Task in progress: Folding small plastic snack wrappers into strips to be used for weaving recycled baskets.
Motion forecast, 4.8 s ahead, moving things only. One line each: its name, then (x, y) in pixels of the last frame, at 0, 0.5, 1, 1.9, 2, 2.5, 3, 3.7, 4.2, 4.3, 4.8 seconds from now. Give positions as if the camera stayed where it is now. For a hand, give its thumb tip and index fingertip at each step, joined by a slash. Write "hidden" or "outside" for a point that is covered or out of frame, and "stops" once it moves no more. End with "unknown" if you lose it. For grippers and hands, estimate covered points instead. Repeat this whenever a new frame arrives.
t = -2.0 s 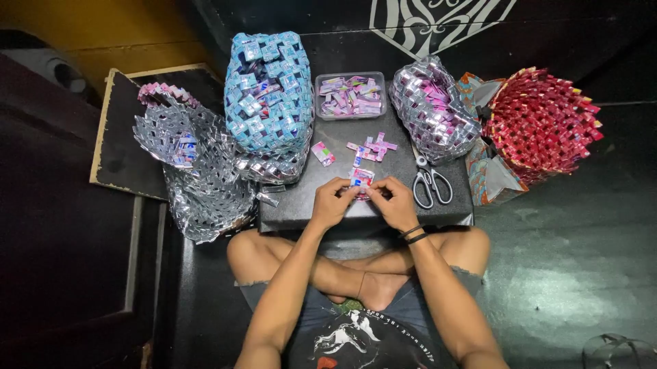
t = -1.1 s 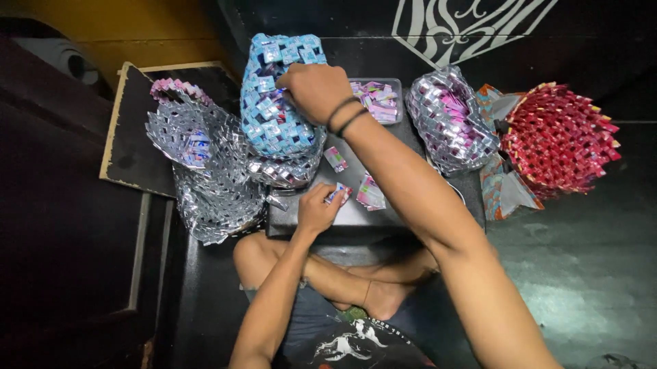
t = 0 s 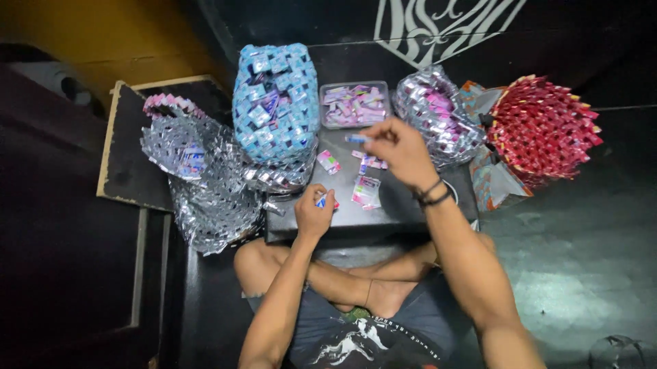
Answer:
pink and white wrapper with blue lettering: (325, 202) (372, 217) (378, 230) (378, 238) (377, 236) (383, 239) (382, 240) (381, 237) (379, 237) (378, 237) (384, 241)
narrow folded blue and white wrapper strip: (356, 139) (384, 194) (388, 203) (387, 209) (389, 208) (385, 207) (386, 208) (395, 212) (389, 210) stops
left hand: (333, 193)/(326, 193) (371, 196)/(372, 189) (374, 206)/(373, 193) (386, 217)/(381, 202) (384, 214)/(381, 202) (379, 211)/(376, 189) (378, 213)/(375, 189) (382, 212)/(384, 206) (379, 208)/(385, 201) (371, 205)/(382, 197) (373, 213)/(380, 192)
right hand: (367, 148)/(368, 132) (396, 200)/(400, 187) (402, 210)/(406, 207) (397, 212)/(401, 203) (397, 211)/(403, 205) (401, 210)/(401, 212) (395, 212)/(398, 202) (399, 216)/(400, 204) (401, 212)/(400, 204) (402, 211)/(400, 204) (408, 209)/(406, 200)

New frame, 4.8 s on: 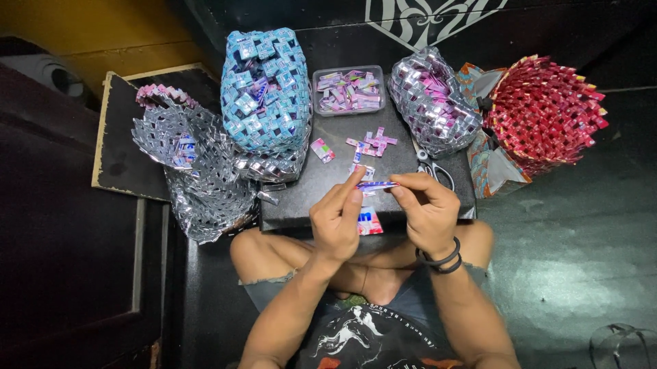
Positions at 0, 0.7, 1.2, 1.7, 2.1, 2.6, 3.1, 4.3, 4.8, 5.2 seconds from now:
blue woven wrapper basket: (266, 90) (266, 90) (266, 90) (266, 90) (266, 90) (266, 90) (266, 90) (341, 65) (460, 77) (457, 75)
pink and white wrapper with blue lettering: (369, 220) (367, 217) (368, 211) (371, 213) (367, 211) (354, 212) (299, 212) (300, 211) (315, 210) (317, 212)
narrow folded blue and white wrapper strip: (376, 186) (367, 183) (368, 184) (374, 188) (377, 186) (364, 188) (287, 96) hidden hidden hidden
left hand: (357, 192)/(364, 171) (360, 185)/(358, 159) (365, 186)/(368, 166) (369, 190)/(375, 174) (368, 184)/(372, 171) (361, 191)/(362, 183) (289, 192)/(288, 182) (289, 195)/(288, 183) (304, 193)/(306, 185) (307, 195)/(310, 188)
right hand: (395, 187)/(393, 178) (384, 191)/(382, 186) (383, 188)/(379, 183) (391, 184)/(384, 181) (384, 190)/(382, 181) (376, 187)/(374, 185) (297, 97)/(299, 92) (374, 130)/(357, 95) (488, 130)/(479, 100) (479, 137)/(480, 94)

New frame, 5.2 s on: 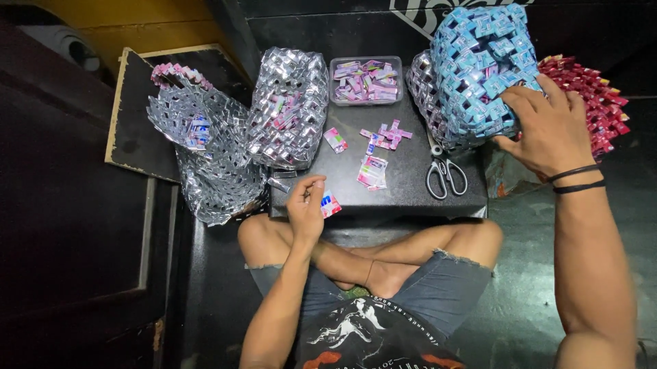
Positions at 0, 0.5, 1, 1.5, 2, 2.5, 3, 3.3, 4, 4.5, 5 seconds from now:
blue woven wrapper basket: (485, 72) (486, 70) (491, 64) (320, 76) (273, 75) (280, 77) stops
pink and white wrapper with blue lettering: (330, 205) (333, 209) (329, 208) (294, 208) (286, 211) (350, 190) (376, 180) (371, 197) (377, 195) stops
left hand: (320, 186)/(324, 180) (326, 189)/(329, 183) (322, 188)/(324, 181) (282, 194)/(288, 181) (275, 197)/(285, 188) (340, 169)/(339, 161) (379, 187)/(371, 175) (370, 202)/(368, 200) (370, 196)/(371, 205) (369, 189)/(369, 207) (372, 193)/(377, 183)
right hand: (502, 138)/(507, 93) (498, 136)/(508, 98) (497, 134)/(508, 99) (329, 145)/(329, 112) (276, 131)/(263, 94) (360, 200)/(357, 188) (394, 181)/(391, 175) (382, 207)/(381, 197) (378, 206)/(379, 190) (381, 200)/(380, 199) (380, 198)/(380, 204)

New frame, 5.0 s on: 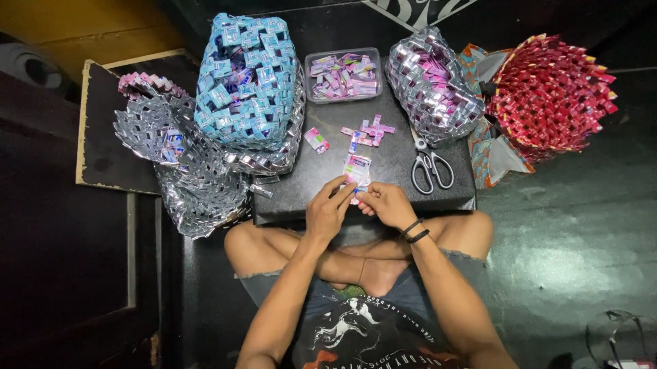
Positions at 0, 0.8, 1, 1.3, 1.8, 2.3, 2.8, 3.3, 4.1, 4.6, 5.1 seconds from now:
pink and white wrapper with blue lettering: (356, 195) (352, 197) (350, 196) (350, 194) (354, 181) (361, 181) (359, 184) (355, 186) (366, 192) stops
left hand: (351, 193)/(355, 183) (350, 191)/(346, 194) (345, 187)/(344, 197) (354, 191)/(349, 194) (350, 185)/(351, 189) (360, 194)/(355, 189) (359, 197)/(356, 195) (356, 199)/(349, 202) (364, 206)/(359, 207) (362, 199)/(360, 194) (366, 201)/(360, 195)
right hand: (360, 196)/(361, 202) (361, 196)/(361, 197) (362, 192)/(363, 192) (364, 186)/(364, 188) (369, 185)/(371, 182) (373, 187)/(373, 185) (364, 201)/(367, 193) (363, 204)/(364, 199) (374, 208)/(369, 197) (370, 202)/(367, 197) (372, 199)/(373, 192)

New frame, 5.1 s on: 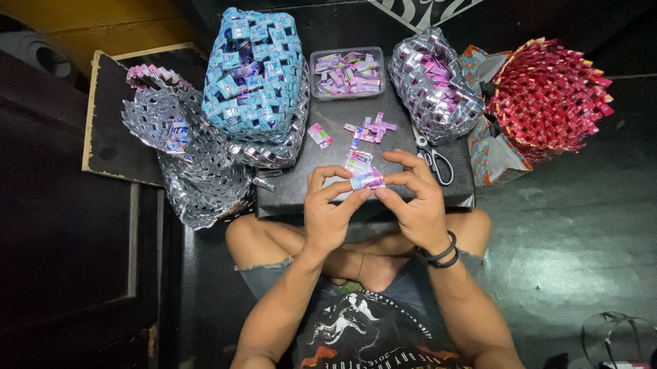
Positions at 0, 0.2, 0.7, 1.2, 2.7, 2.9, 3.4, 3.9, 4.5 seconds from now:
pink and white wrapper with blue lettering: (368, 180) (368, 180) (369, 173) (372, 180) (377, 187) (378, 187) (380, 189) stops
left hand: (370, 192)/(365, 186) (373, 192)/(366, 189) (370, 186)/(362, 187) (374, 195)/(369, 184) (377, 199)/(372, 198) (379, 198)/(374, 200) (380, 200)/(376, 202) (380, 192)/(376, 200) (384, 201)/(382, 195)
right hand: (376, 190)/(378, 183) (376, 189)/(377, 186) (381, 183)/(380, 182) (377, 197)/(378, 192) (383, 194)/(384, 191) (385, 194)/(385, 191) (382, 200)/(387, 194) (391, 188)/(392, 183) (387, 193)/(393, 186)

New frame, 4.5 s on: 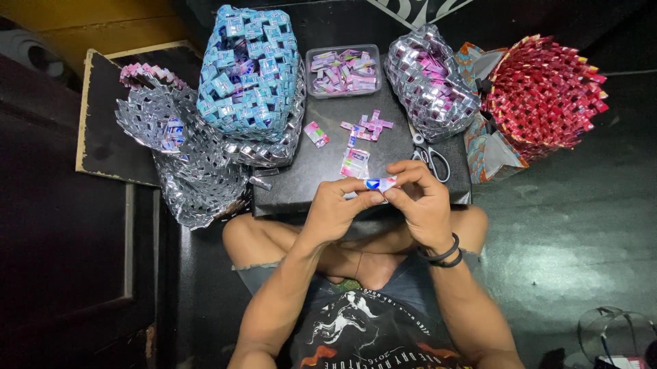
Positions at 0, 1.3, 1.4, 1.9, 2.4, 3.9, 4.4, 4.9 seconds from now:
pink and white wrapper with blue lettering: (381, 184) (392, 183) (393, 180) (380, 175) (381, 177) (380, 171) (402, 214) (401, 215)
left hand: (381, 199)/(380, 193) (386, 197)/(385, 195) (387, 196)/(386, 194) (382, 186)/(381, 183) (379, 186)/(377, 186) (382, 184)/(382, 184) (401, 228)/(397, 193) (403, 230)/(402, 188)
right hand: (385, 191)/(391, 184) (410, 187)/(406, 186) (406, 183)/(405, 185) (389, 189)/(391, 185) (393, 182)/(394, 182) (386, 184)/(389, 179) (412, 213)/(406, 205) (411, 215)/(401, 208)

